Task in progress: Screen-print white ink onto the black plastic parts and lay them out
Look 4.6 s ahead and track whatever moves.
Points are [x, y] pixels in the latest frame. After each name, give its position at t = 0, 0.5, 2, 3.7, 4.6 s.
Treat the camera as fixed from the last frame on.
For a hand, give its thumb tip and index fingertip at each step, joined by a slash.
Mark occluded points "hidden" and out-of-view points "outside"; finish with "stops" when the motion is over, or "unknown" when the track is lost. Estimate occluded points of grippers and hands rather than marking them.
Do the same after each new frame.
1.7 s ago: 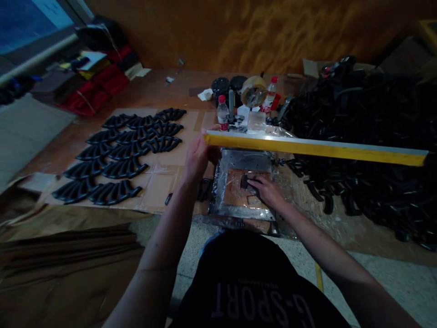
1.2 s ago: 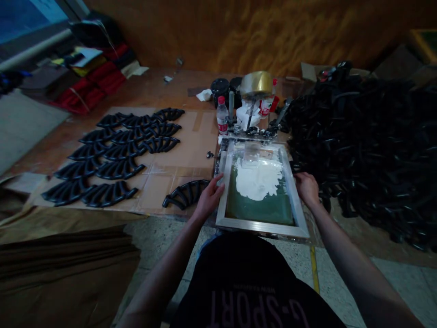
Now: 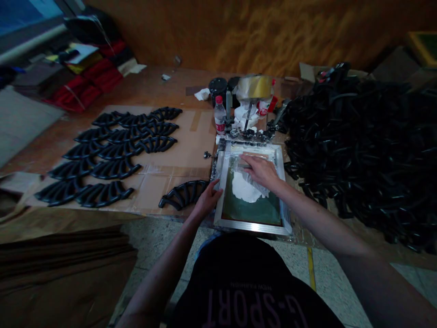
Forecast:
aluminium screen-printing frame: [252, 186] [287, 152] [258, 140] [258, 140] [270, 173]
ink-covered squeegee: [244, 163] [251, 130] stops
bunch of black plastic handles: [184, 194] [184, 194] [168, 180] [156, 159] [156, 159]
black plastic handle: hidden [248, 186] [162, 185] hidden hidden
left hand: [222, 190]/[219, 181] [209, 134]/[224, 140] [167, 188]/[162, 188] [191, 190]/[187, 176] [209, 152]/[222, 155]
right hand: [245, 171]/[240, 158] [268, 177]/[270, 180] [186, 199]/[188, 195] [318, 197]/[323, 191] [256, 189]/[255, 181]

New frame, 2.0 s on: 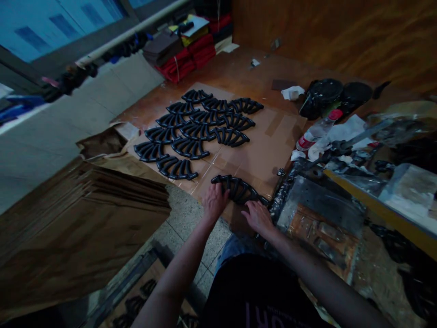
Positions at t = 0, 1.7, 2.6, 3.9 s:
aluminium screen-printing frame: [389, 200] [389, 200] [409, 270] [356, 264]
ink-covered squeegee: [410, 190] [410, 190] [410, 190] [344, 226]
bunch of black plastic handles: [239, 190] [229, 158] stops
left hand: [230, 192]/[223, 186] [251, 205]/[252, 187] [361, 224]/[352, 218] [304, 237]/[295, 213]
right hand: [244, 211]/[246, 207] outside [344, 255]/[345, 243] [346, 242]/[341, 223]

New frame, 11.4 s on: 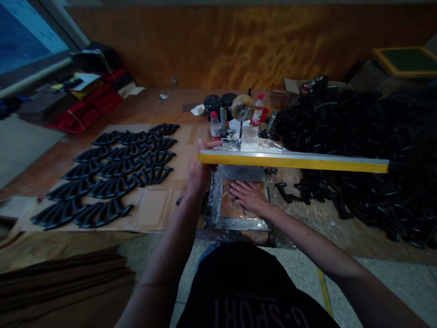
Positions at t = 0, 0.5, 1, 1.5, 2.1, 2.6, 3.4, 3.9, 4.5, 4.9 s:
aluminium screen-printing frame: [280, 158] [268, 182] [258, 193] [251, 193] [251, 193] [273, 175] [285, 159] stops
ink-covered squeegee: [249, 138] [249, 138] [249, 138] [244, 183] [244, 200] [246, 142] [246, 142] [246, 142] [246, 142] [242, 197]
black plastic handle: [239, 190] hidden hidden hidden hidden [245, 196] [200, 204] [177, 208] stops
black plastic handle: hidden hidden hidden hidden hidden hidden [284, 188] [244, 195] hidden hidden
left hand: [203, 143]/[217, 144] [206, 164]/[221, 171] [216, 187]/[222, 187] [222, 200]/[220, 192] [222, 200]/[220, 193] [208, 160]/[220, 161] unknown
right hand: [236, 201]/[232, 192] [240, 199]/[240, 191] unknown

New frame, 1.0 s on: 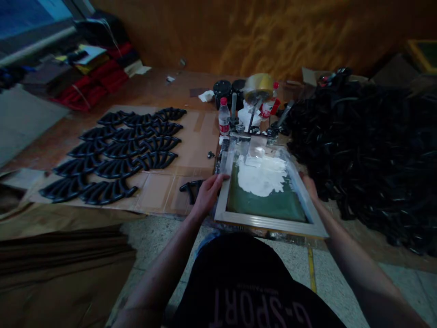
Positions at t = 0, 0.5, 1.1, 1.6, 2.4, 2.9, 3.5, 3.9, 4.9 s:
aluminium screen-printing frame: [265, 186] [256, 185] [256, 185] [284, 168] [295, 154] [295, 154] [295, 154] [295, 154] [295, 158]
ink-covered squeegee: [257, 149] [252, 174] [253, 190] [264, 128] [264, 128] [264, 128] [264, 128] [251, 187] [258, 128]
black plastic handle: hidden hidden hidden [253, 187] [205, 191] [182, 193] stops
black plastic handle: hidden hidden hidden hidden [289, 184] [249, 187] hidden hidden [251, 186]
left hand: [223, 175]/[228, 176] [226, 190]/[224, 182] [226, 190]/[224, 183] [218, 147]/[229, 149] unknown

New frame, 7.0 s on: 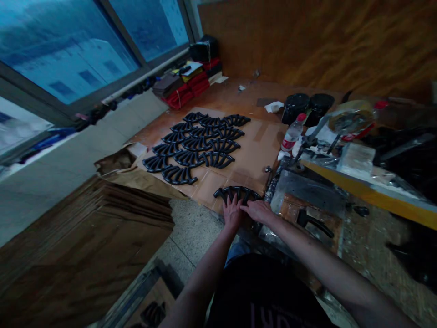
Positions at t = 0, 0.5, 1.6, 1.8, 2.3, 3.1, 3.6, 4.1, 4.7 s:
aluminium screen-printing frame: [382, 187] [382, 187] [382, 187] [382, 187] [382, 187] [382, 187] [382, 187] [382, 187] [348, 230]
ink-covered squeegee: [357, 160] [357, 160] [357, 160] [326, 207] [318, 233] [349, 163] stops
black plastic handle: [246, 194] [218, 177] [221, 180] stops
black plastic handle: [238, 192] [213, 175] [215, 179] stops
black plastic handle: [231, 192] [207, 172] [210, 178] stops
black plastic handle: [221, 193] [200, 174] [205, 179] stops
black plastic handle: [314, 223] [314, 223] hidden hidden hidden [317, 223] [258, 190] [253, 202] [253, 203]
left hand: [243, 208]/[242, 199] [214, 187]/[212, 179] [284, 220]/[277, 202] [284, 220]/[278, 204] [284, 220]/[277, 206] [316, 179]/[315, 178] [261, 196]/[256, 200] [253, 195]/[248, 198] [302, 194]/[304, 197]
right hand: [239, 206]/[247, 209] [241, 209]/[243, 210] [347, 201]/[360, 183] [321, 212]/[319, 207] [326, 240]/[315, 233] [321, 227]/[326, 225] [396, 240]/[390, 237] [395, 244]/[396, 234] unknown

